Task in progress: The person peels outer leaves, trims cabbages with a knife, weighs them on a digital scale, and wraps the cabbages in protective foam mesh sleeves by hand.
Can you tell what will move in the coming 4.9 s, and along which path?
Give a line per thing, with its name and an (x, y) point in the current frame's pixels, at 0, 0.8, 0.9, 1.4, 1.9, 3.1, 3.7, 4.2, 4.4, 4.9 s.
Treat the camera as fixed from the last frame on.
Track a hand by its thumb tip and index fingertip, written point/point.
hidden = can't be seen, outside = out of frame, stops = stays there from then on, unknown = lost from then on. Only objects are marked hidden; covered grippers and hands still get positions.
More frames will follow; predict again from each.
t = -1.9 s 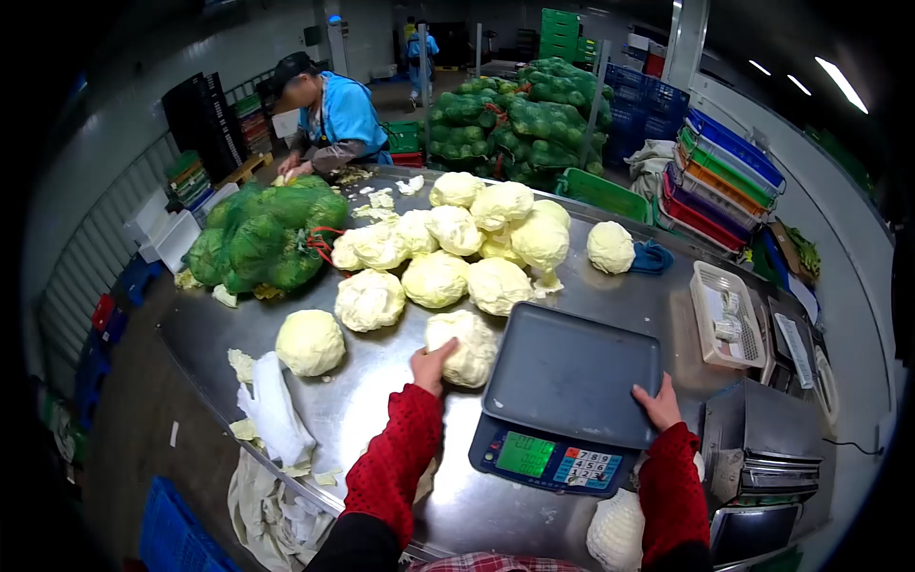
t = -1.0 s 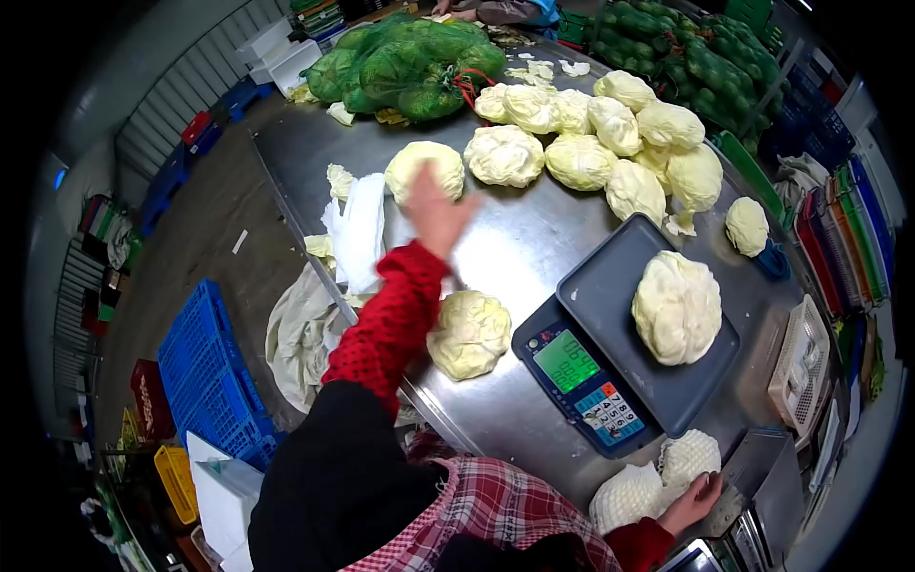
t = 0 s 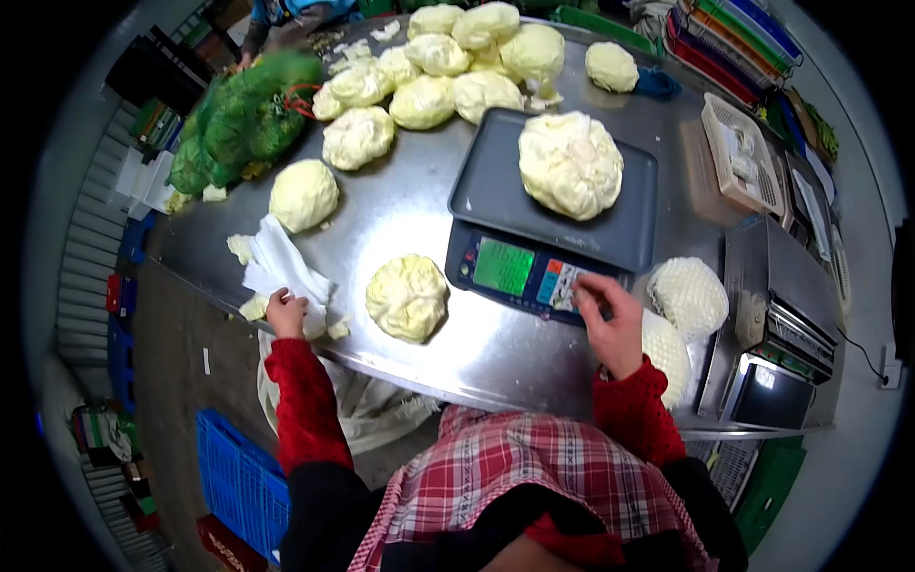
white foam mesh sleeve: (286, 277) (411, 242) (401, 236) (508, 319) (504, 325) (528, 344) (512, 368) (577, 363) (584, 350) (561, 324)
white foam mesh sleeve: hidden (492, 243) (495, 271) (528, 376) stops
left hand: (305, 298)/(286, 288) (431, 274)/(419, 251) (389, 262)/(379, 247) (453, 303)/(444, 261) (434, 273)/(434, 266) (534, 264)/(532, 252) (543, 264)/(541, 266) (526, 244)/(524, 263) (526, 261)/(523, 273) (582, 323)/(580, 310)
right hand: (579, 293)/(581, 282) (499, 172)/(475, 165) (476, 201)/(466, 180) (466, 241)/(452, 207) (496, 263)/(487, 256) (573, 224)/(563, 231) (564, 232)/(568, 238) (561, 313)/(547, 297) (597, 285)/(589, 273) (636, 319)/(612, 292)

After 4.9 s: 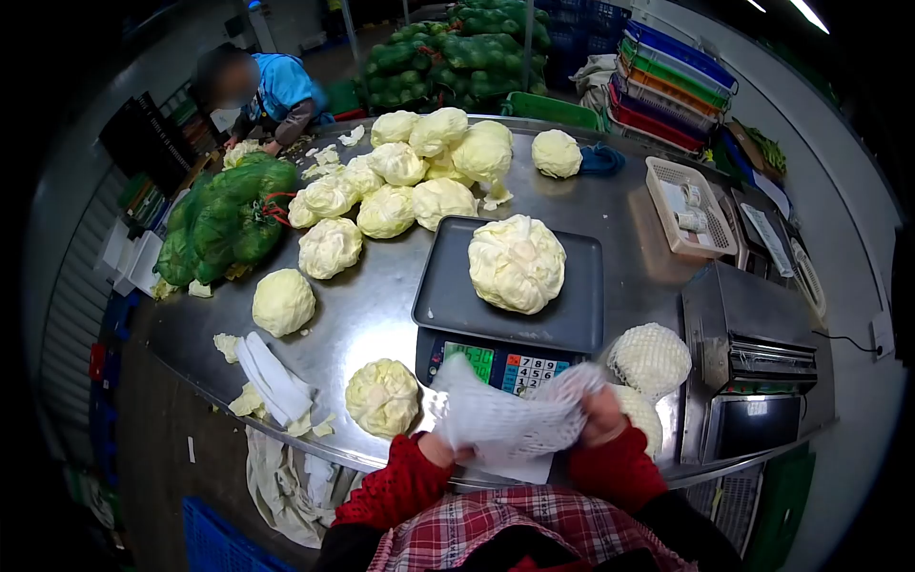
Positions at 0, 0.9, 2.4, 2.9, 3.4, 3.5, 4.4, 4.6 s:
peeled pale cabbage: (516, 263) (516, 263) (526, 252) (509, 246) (490, 218) (490, 212) (473, 214) (475, 215)
white foam mesh sleeve: (512, 412) (508, 242) (525, 247) (511, 240) (498, 210) (496, 203) (469, 211) (470, 210)
left hand: (527, 409)/(527, 398) (465, 231)/(468, 251) (498, 295)/(487, 271) (493, 277)/(477, 269) (492, 248)/(453, 227) (496, 258)/(481, 228) (495, 268)/(491, 255) (497, 265)/(491, 252)
right hand: (579, 397)/(556, 378) (541, 210)/(547, 217) (588, 252)/(584, 252) (542, 262)/(546, 246) (530, 232)/(536, 229) (528, 220)/(535, 222) (484, 213)/(493, 179) (489, 217)/(498, 182)

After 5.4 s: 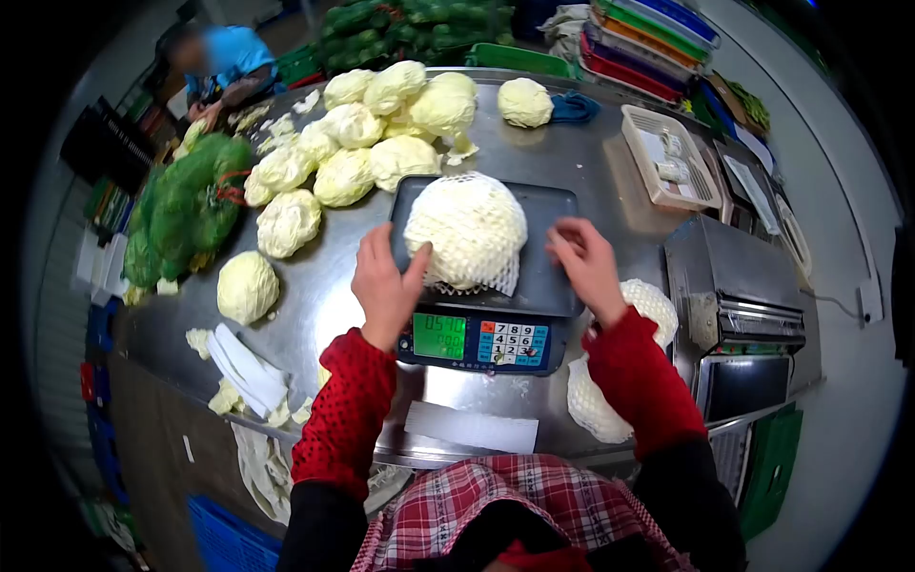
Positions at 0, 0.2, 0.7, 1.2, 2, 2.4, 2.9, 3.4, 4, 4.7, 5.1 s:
peeled pale cabbage: (465, 232) (464, 229) (642, 234) (625, 244) stops
peeled pale cabbage: (403, 160) (403, 160) (403, 160) (388, 174) (435, 250) (440, 249) (440, 249) (440, 249) (440, 249) (440, 249) (478, 286)
white foam mesh sleeve: (465, 232) (464, 229) (642, 234) (625, 244) stops
white foam mesh sleeve: hidden hidden (253, 388) (253, 388) (253, 388) (230, 381) (458, 425) (488, 418) (490, 341) (452, 236) (482, 281)
left hand: (421, 249)/(390, 227) (452, 238)/(426, 226) (399, 269)/(378, 259) (378, 170)/(380, 185) (395, 308)/(381, 267) (242, 391)/(241, 390) (390, 390)/(388, 363) (433, 365)/(438, 363) (410, 340)/(429, 326) (387, 228)/(390, 236) (397, 233)/(418, 246)
right hand: (551, 238)/(555, 228) (504, 211)/(503, 209) (669, 226)/(655, 227) (655, 273)/(673, 250) (610, 291)/(617, 264) (512, 319)/(513, 290) (421, 360)/(419, 354) (476, 322)/(479, 333) (501, 314)/(497, 308) (496, 195)/(489, 195) (549, 223)/(539, 236)

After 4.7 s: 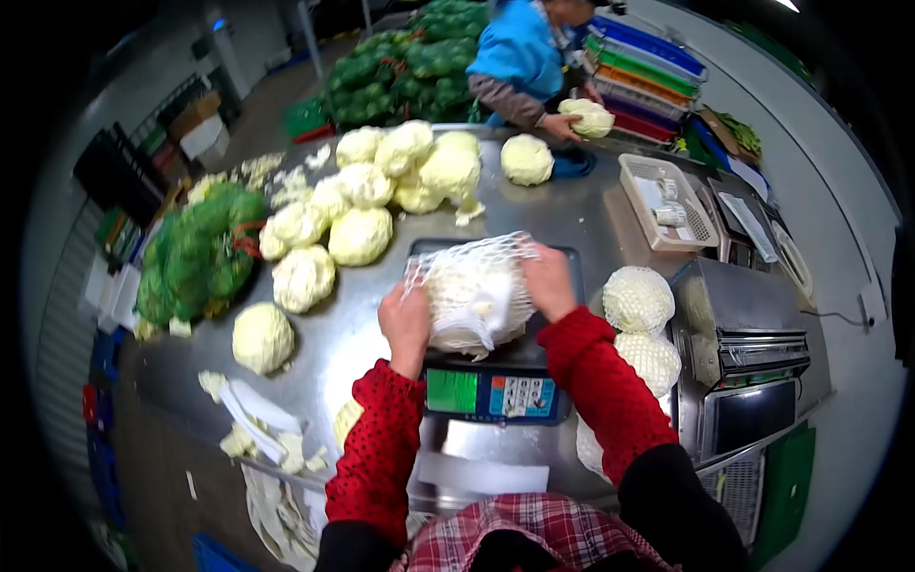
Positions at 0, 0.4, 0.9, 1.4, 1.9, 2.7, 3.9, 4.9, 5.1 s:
digital scale with gray tray: (493, 343) (493, 343) (493, 343) (493, 343) (493, 343) (493, 343) (465, 331) (442, 341) (442, 341)
peeled pale cabbage: (475, 300) (495, 337) (482, 328) (484, 284) (482, 287) (681, 413) (675, 428) stops
peeled pale cabbage: (263, 337) (263, 337) (263, 337) (263, 337) (263, 337) (263, 337) (263, 337) (275, 344) (287, 361)
white foam mesh sleeve: (483, 475) (483, 475) (483, 475) (483, 475) (483, 475) (483, 475) (546, 317) (580, 400) (551, 371)
white foam mesh sleeve: (475, 289) (498, 332) (489, 330) (485, 282) (486, 288) (679, 414) (675, 428) stops
left hand: (413, 277)/(415, 284) (423, 282)/(442, 295) (431, 306)/(442, 306) (429, 307)/(433, 294) (450, 283)/(445, 276) (538, 450)/(534, 430) (377, 332)/(377, 337) (265, 328)/(257, 316) (282, 352)/(268, 332)
right hand: (517, 251)/(510, 252) (565, 279)/(556, 291) (547, 311)/(540, 319) (531, 320)/(520, 320) (525, 298)/(529, 288) (704, 419)/(692, 418) (543, 331)/(551, 328) (567, 418)/(577, 410) (543, 398)/(554, 392)

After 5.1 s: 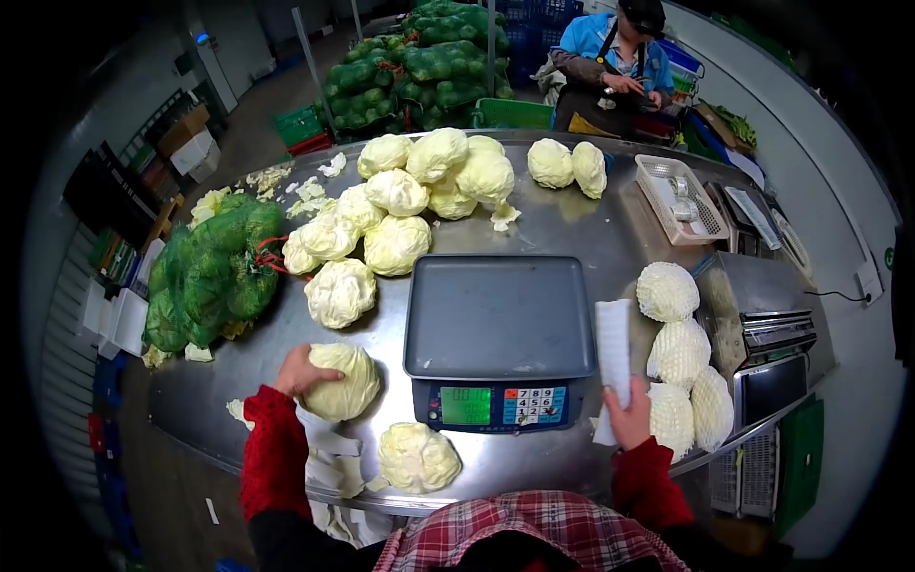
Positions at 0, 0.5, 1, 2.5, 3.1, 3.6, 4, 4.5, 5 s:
peeled pale cabbage: (340, 380) (475, 316) (503, 336) (503, 336) (503, 336) (503, 327) (462, 349) (489, 314) (502, 306)
white foam mesh sleeve: (613, 366) (591, 358) (550, 400) (566, 445) (535, 319) (495, 313) (460, 342) (484, 299) (492, 292)
left hand: (339, 372)/(317, 353) (482, 348)/(467, 315) (581, 392)/(573, 383) (558, 404)/(564, 416) (529, 270)/(515, 263) (450, 279)/(456, 285) (408, 317)/(422, 311) (429, 302)/(430, 291) (479, 316)/(446, 300)
right hand: (610, 391)/(618, 385) (603, 385)/(607, 373) (587, 409)/(589, 386) (619, 408)/(591, 405) (569, 344)/(554, 340) (566, 297)/(554, 299) (525, 324)/(519, 326) (538, 340)/(523, 332) (536, 315)/(550, 284)

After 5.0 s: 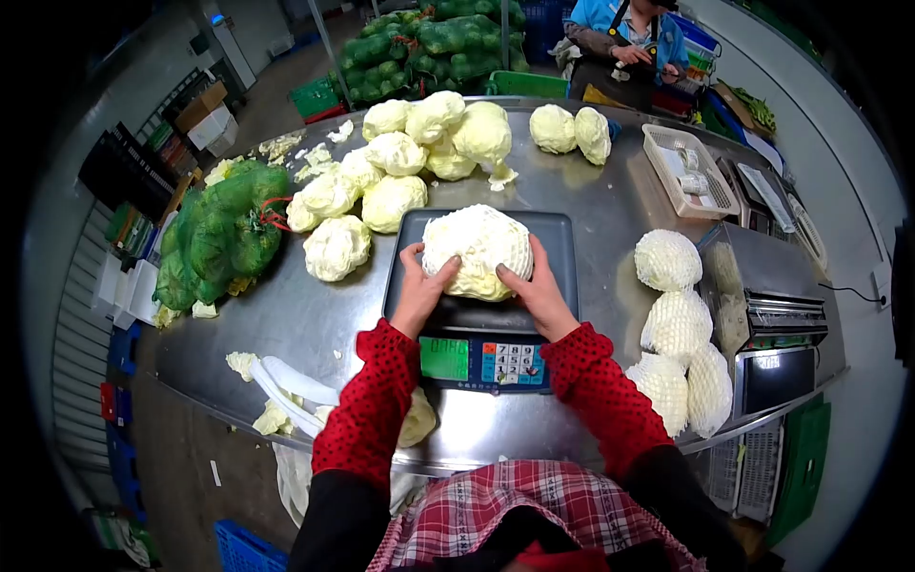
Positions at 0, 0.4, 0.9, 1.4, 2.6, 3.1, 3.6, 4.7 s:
peeled pale cabbage: (478, 253) (474, 277) (478, 274) (488, 267) (626, 321) (617, 324) (618, 323) (595, 345)
peeled pale cabbage: (336, 247) (336, 247) (336, 247) (336, 247) (342, 247) (332, 251) (389, 245) (457, 278)
white foam mesh sleeve: (478, 246) (478, 273) (484, 266) (489, 264) (625, 320) (614, 324) (616, 323) (597, 344)
white foam mesh sleeve: (299, 382) (299, 382) (299, 382) (299, 382) (299, 382) (299, 382) (299, 382) (286, 348)
left hand: (452, 261)/(425, 247) (439, 281)/(433, 278) (437, 290)/(436, 290) (453, 310)/(454, 289) (317, 254)/(319, 269) (319, 247)/(326, 248) (359, 246)/(369, 242) (291, 364)/(287, 362)
right hand: (511, 263)/(532, 236) (539, 285)/(543, 275) (496, 304)/(523, 251) (504, 322)/(501, 310) (652, 310)/(659, 295) (642, 305)/(659, 296) (631, 309)/(653, 287) (459, 441)/(453, 421)

